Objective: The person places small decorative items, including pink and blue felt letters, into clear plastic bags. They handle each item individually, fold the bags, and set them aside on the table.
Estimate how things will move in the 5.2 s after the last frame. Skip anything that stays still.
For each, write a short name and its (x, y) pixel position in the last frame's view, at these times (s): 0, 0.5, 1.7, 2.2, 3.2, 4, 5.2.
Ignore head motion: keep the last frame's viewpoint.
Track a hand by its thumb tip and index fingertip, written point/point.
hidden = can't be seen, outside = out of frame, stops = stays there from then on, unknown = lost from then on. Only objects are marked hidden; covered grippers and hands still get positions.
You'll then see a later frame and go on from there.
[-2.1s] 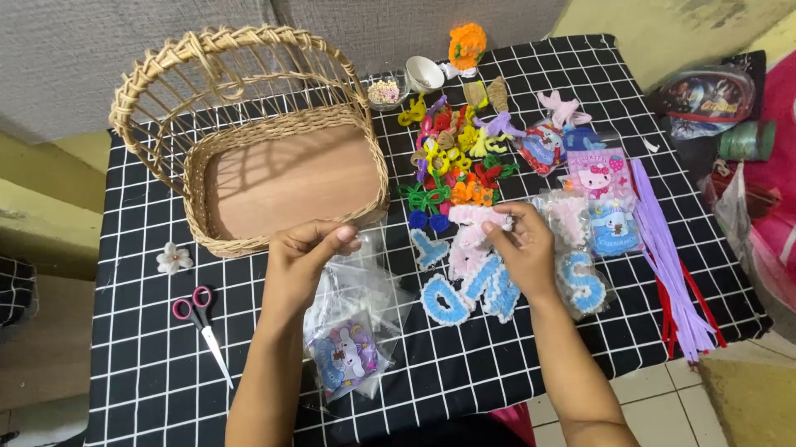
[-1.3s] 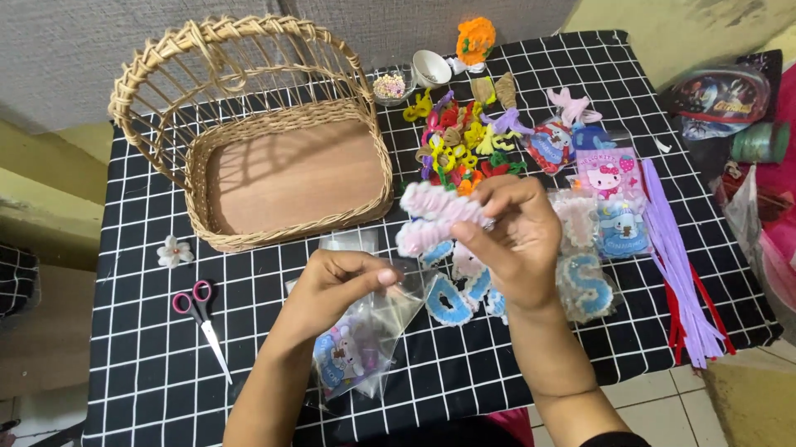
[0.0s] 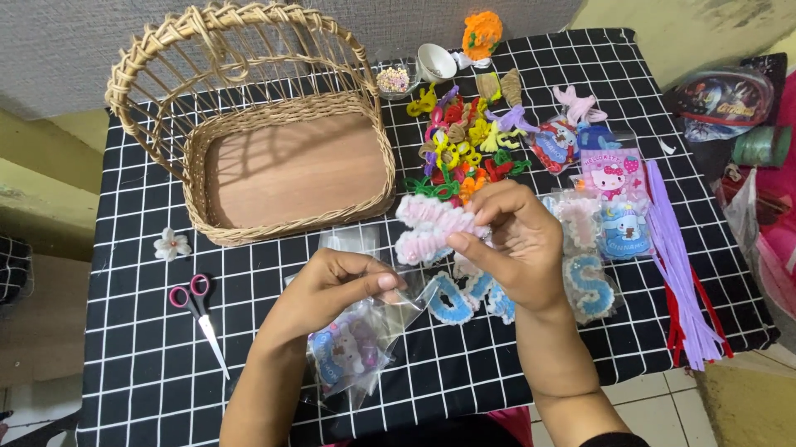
pink fuzzy letter V: (438, 226) (427, 228) (423, 242) (422, 248) (420, 255) (424, 255) (428, 250)
clear plastic bag: (396, 308) (393, 307) (381, 286) (382, 288) (384, 289) (388, 291) (404, 282)
left hand: (396, 280)/(403, 288) (400, 278)/(407, 290) (381, 253)/(388, 244) (377, 250)/(383, 252) (383, 248)/(389, 251) (387, 255)/(396, 250) (406, 267)/(419, 246)
right hand: (453, 236)/(483, 223) (441, 237)/(469, 225) (430, 248)/(424, 214) (429, 255)/(421, 230) (428, 257)/(424, 244) (429, 252)/(426, 242) (448, 244)/(446, 221)

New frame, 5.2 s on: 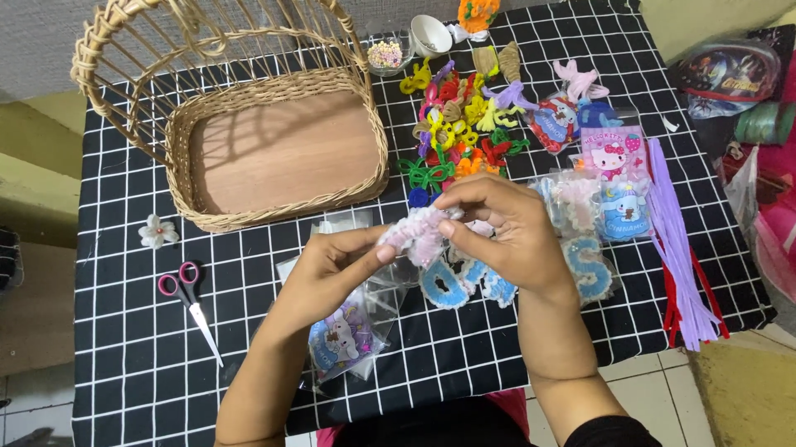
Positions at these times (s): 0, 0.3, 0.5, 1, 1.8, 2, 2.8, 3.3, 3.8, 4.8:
pink fuzzy letter V: (420, 233) (413, 239) (411, 243) (411, 239) (405, 257) (404, 263) (396, 214) (396, 220) (378, 233) (382, 238)
clear plastic bag: (396, 267) (394, 265) (395, 264) (395, 266) (399, 259) (399, 263) (391, 213) (393, 217) (386, 230) (388, 236)
left hand: (398, 251)/(411, 229) (391, 244)/(403, 223) (393, 242)/(405, 223) (390, 262)/(405, 222) (390, 249)/(403, 222) (392, 248)/(405, 221) (347, 246)/(350, 190) (367, 250)/(354, 191) (385, 261)/(368, 201) (380, 266)/(369, 208)
right hand: (441, 227)/(439, 203) (428, 231)/(421, 214) (427, 229)/(420, 222) (434, 227)/(434, 209) (441, 253)/(429, 234) (437, 264)/(429, 244) (451, 220)/(453, 202) (448, 226)/(454, 212) (445, 252)/(437, 227) (471, 275)/(448, 235)

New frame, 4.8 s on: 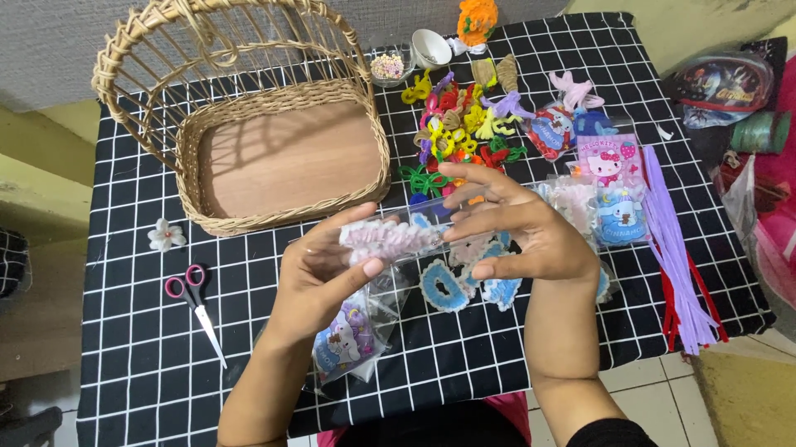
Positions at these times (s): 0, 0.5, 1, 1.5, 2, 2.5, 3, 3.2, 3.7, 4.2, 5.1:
pink fuzzy letter V: (386, 240) (382, 244) (379, 257) (375, 262) (394, 244) (418, 234) (410, 240) (408, 238) (408, 231) (395, 192) (381, 189)
clear plastic bag: (392, 237) (391, 240) (391, 251) (390, 254) (403, 238) (421, 224) (405, 220) (403, 221) (403, 217) (396, 201) (382, 194)
left hand: (384, 267)/(374, 211) (388, 269)/(379, 213) (405, 276)/(399, 219) (405, 272)/(403, 217) (374, 238)/(387, 204) (403, 251)/(398, 211) (378, 222)/(379, 213) (372, 219)/(374, 215) (368, 218)/(367, 214) (391, 237)/(393, 226) (378, 245)/(370, 243)
right hand: (472, 275)/(450, 236) (469, 272)/(444, 237) (469, 286)/(438, 249) (460, 289)/(430, 253) (466, 219)/(467, 211) (447, 224)/(463, 157) (427, 223)/(427, 186) (436, 213)/(437, 181) (433, 208)/(426, 186) (425, 219)/(420, 214) (413, 232)/(419, 222)

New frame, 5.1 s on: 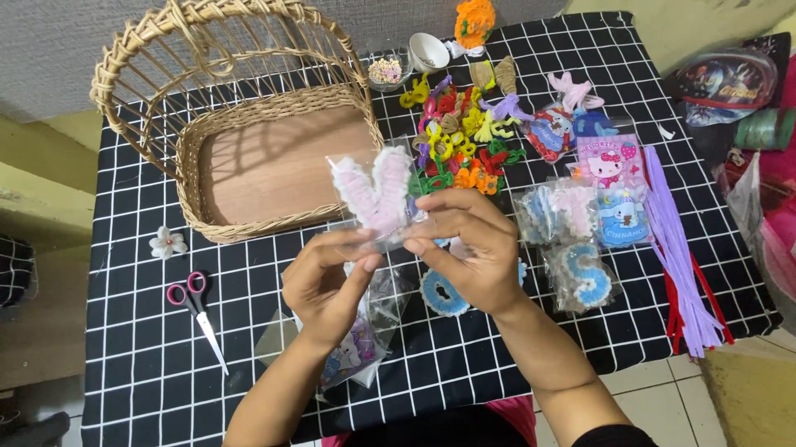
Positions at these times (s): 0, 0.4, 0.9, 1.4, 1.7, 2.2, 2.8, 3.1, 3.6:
pink fuzzy letter V: (376, 199) (369, 211) (376, 212) (380, 215) (386, 226) (408, 220) (405, 212) (627, 193) (641, 284)
clear plastic bag: (377, 204) (370, 213) (376, 214) (380, 220) (386, 226) (405, 219) (403, 212) (619, 197) (639, 285)
left hand: (374, 254)/(366, 252) (369, 254)/(352, 260) (362, 242)/(330, 253) (356, 232)/(309, 196) (355, 232)/(362, 208) (400, 240)/(388, 224) (390, 230)/(377, 225) (322, 251)/(320, 227) (247, 251)/(258, 228)
right hand: (408, 241)/(413, 231) (403, 244)/(418, 245) (402, 244)/(425, 246) (381, 281)/(391, 214) (406, 232)/(400, 224) (414, 222)/(415, 186) (409, 230)/(423, 162) (609, 213)/(638, 149) (640, 295)/(649, 257)

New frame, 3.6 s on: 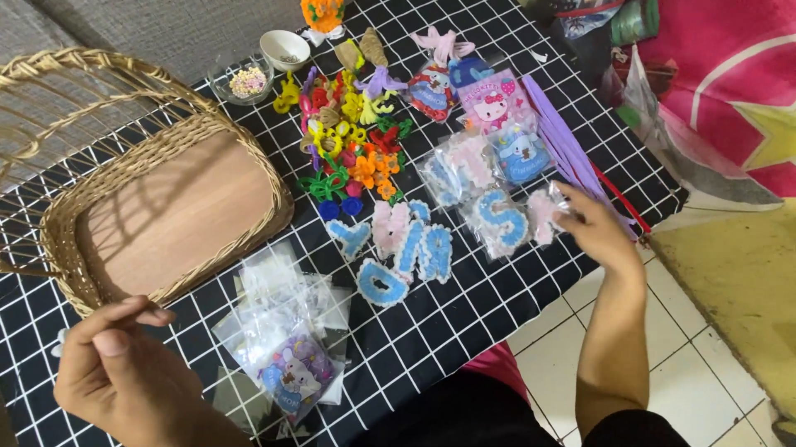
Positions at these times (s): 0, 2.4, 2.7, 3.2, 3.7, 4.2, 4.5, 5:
clear plastic bag: hidden (291, 290) (307, 287) (279, 263) (284, 278) (279, 282) (256, 287) (178, 321)
right hand: (557, 219)/(556, 181) (296, 291)/(268, 258) (290, 267)/(275, 240) (303, 230)/(297, 192) (298, 252)/(285, 222) (303, 257)/(283, 234) (350, 218)/(335, 188) (444, 163)/(441, 127)

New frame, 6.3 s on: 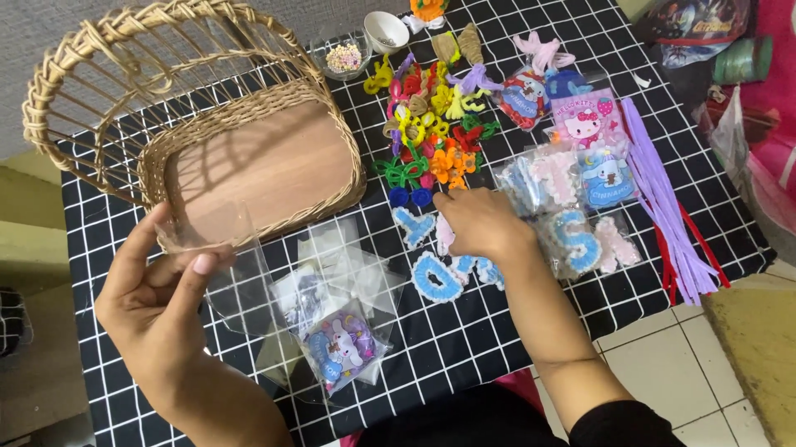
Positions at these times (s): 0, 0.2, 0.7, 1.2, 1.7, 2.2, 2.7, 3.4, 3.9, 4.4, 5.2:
clear plastic bag: (224, 261) (218, 262) (220, 265) (261, 278) (342, 270) (364, 277) (364, 277) (366, 278) (374, 274) (385, 280) (377, 272)
wide pink fuzzy letter with chain: (446, 233) (446, 233) (447, 230) (446, 204) (440, 195) (410, 207) (410, 212) (406, 230) (439, 223) (458, 237) (424, 239)
left hand: (209, 258)/(158, 209) (203, 259)/(149, 211) (207, 260)/(154, 211) (247, 260)/(206, 205) (341, 262)/(325, 203) (364, 274)/(355, 212) (363, 273)/(357, 212) (368, 271)/(357, 207) (367, 265)/(356, 211) (385, 270)/(381, 221) (381, 261)/(375, 221)
right hand: (457, 249)/(449, 215) (455, 252)/(436, 206) (449, 239)/(426, 204) (461, 193)/(439, 176) (479, 183)/(483, 162) (449, 200)/(458, 179) (448, 205)/(451, 183) (440, 221)/(428, 200) (442, 221)/(427, 203) (439, 236)/(415, 223) (431, 230)/(416, 225)

